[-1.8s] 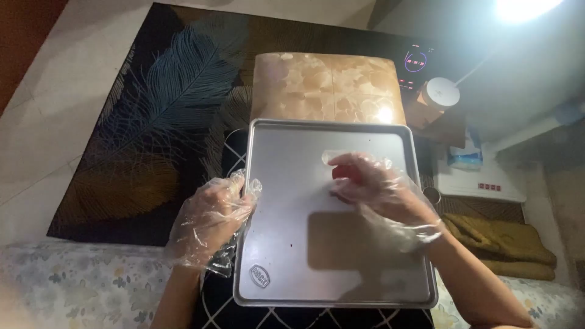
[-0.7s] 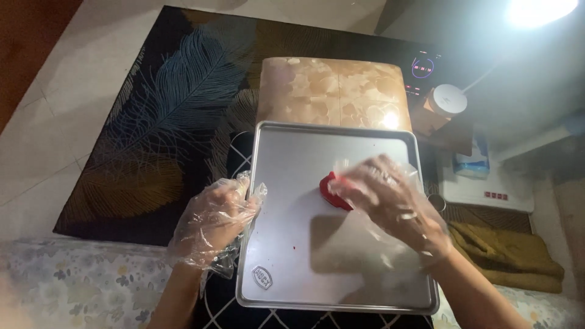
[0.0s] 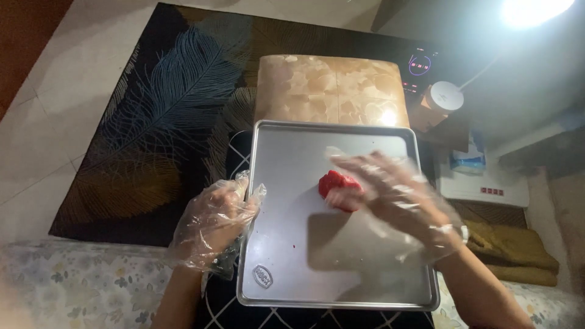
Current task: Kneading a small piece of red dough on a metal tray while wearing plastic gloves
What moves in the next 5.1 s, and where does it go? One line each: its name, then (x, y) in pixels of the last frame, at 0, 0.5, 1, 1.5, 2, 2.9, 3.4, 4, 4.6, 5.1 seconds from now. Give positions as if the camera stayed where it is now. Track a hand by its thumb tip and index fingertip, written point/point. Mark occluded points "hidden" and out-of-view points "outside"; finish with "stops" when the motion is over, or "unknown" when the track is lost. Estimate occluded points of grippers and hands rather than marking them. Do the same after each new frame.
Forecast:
red dough: (337, 190) (351, 188) (341, 188) (353, 197) (347, 193) hidden hidden hidden hidden hidden
left hand: (260, 205)/(248, 199) (265, 203)/(245, 199) (351, 247)/(356, 180) (354, 214)/(363, 194) (339, 191)/(344, 191) (367, 208)/(373, 201) (345, 184)/(341, 189) (332, 177)/(339, 183) (345, 185)/(347, 178) (323, 201)/(329, 203)
right hand: (334, 204)/(330, 164) (327, 200)/(324, 172) (348, 211)/(344, 186) (414, 195)/(371, 161) (381, 172)/(366, 163) (373, 180)/(357, 167) (372, 185)/(356, 166) (371, 185)/(357, 175) (369, 181)/(358, 168) (376, 177)/(360, 171)

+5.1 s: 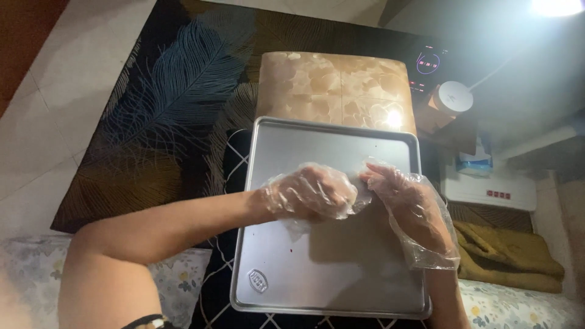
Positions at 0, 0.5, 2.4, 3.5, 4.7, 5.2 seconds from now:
left hand: (324, 194)/(329, 197) (336, 202)/(323, 198) (341, 209)/(336, 191) (333, 208)/(312, 203) (339, 203)/(329, 199) (323, 178)/(336, 172)
right hand: (378, 172)/(362, 166) (380, 178)/(364, 174) (379, 186)/(368, 170) (381, 185)/(364, 172) (375, 183)/(361, 170) (377, 184)/(363, 167)

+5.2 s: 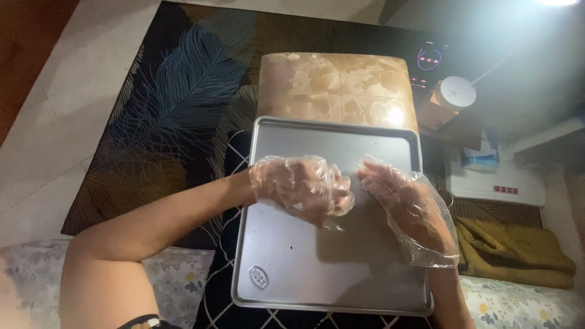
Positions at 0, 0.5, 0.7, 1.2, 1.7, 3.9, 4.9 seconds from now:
red dough: hidden (338, 199) hidden hidden hidden (331, 203) (326, 205)
left hand: (321, 180)/(335, 174) (347, 217)/(333, 203) (328, 202)/(341, 195) (339, 214)/(326, 212) (347, 217)/(337, 200) (276, 176)/(284, 171) (271, 171)/(278, 166)
right hand: (373, 185)/(360, 168) (376, 180)/(362, 164) (373, 181)/(360, 174) (382, 177)/(365, 184) (380, 181)/(363, 172) (347, 201)/(316, 189) (321, 202)/(318, 197)

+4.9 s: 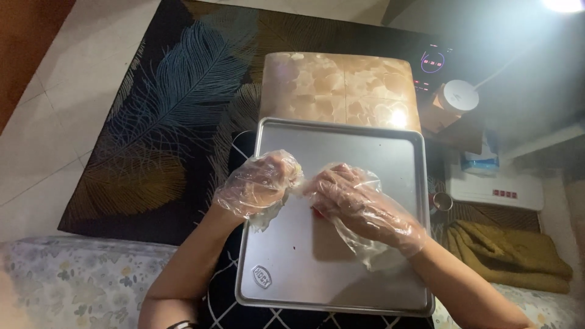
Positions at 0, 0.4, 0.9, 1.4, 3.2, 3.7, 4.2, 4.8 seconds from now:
red dough: (322, 207) (327, 209) (323, 207) (322, 212) hidden (329, 209) (336, 210) (342, 197)
left hand: (267, 171)/(274, 166) (269, 169)/(276, 168) (269, 160)/(281, 161) (270, 155)/(280, 158) (269, 165)/(279, 166) (266, 169)/(279, 167) (330, 220)/(353, 188) (334, 188)/(344, 193)
right hand: (317, 203)/(314, 199) (316, 229)/(312, 209) (330, 205)/(313, 196) (308, 229)/(309, 189) (310, 224)/(311, 215) (324, 199)/(324, 181) (365, 172)/(343, 169) (366, 176)/(349, 160)

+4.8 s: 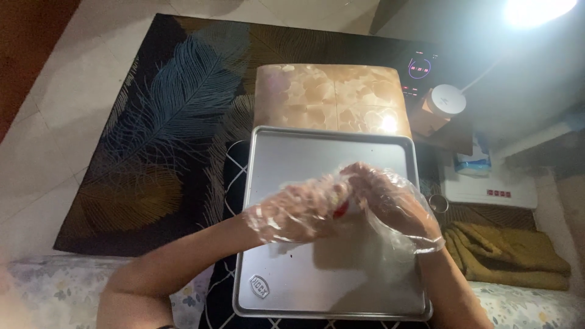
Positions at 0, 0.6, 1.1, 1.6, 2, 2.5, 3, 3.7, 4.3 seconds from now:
red dough: (339, 207) (309, 210) (324, 202) (324, 210) (316, 213) (333, 216) (331, 220) (329, 205) (325, 207)
left hand: (331, 199)/(341, 203) (294, 172)/(287, 169) (297, 192)/(291, 186) (273, 182)/(284, 183) (282, 192)/(284, 191) (272, 183)/(280, 187) (273, 186)/(280, 189) stops
right hand: (362, 186)/(344, 171) (304, 230)/(300, 208) (318, 209)/(316, 194) (339, 208)/(339, 204) (304, 242)/(308, 206) (330, 194)/(327, 199) (312, 235)/(322, 215) (334, 206)/(334, 197) (311, 239)/(314, 195)

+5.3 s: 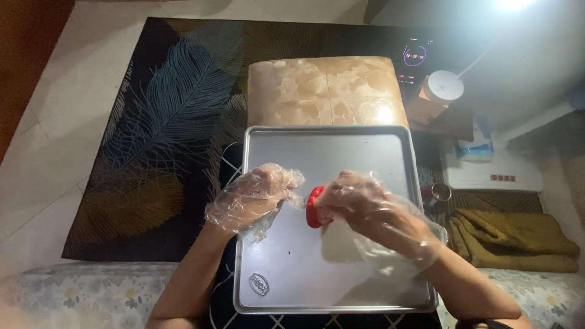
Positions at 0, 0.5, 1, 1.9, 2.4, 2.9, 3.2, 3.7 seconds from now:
red dough: (317, 207) (317, 209) (322, 203) (329, 195) hidden hidden hidden hidden
left hand: (264, 179)/(273, 179) (260, 201)/(277, 196) (329, 188)/(340, 192) (329, 199)/(344, 197) (329, 205)/(329, 199) (314, 188)/(327, 191) (335, 193)/(350, 196) (322, 198)/(340, 204)
right hand: (341, 212)/(328, 207) (349, 202)/(365, 207) (378, 211)/(351, 185) (371, 204)/(347, 183) (369, 201)/(347, 183) (368, 205)/(349, 189) (362, 203)/(346, 186) (373, 205)/(355, 189)

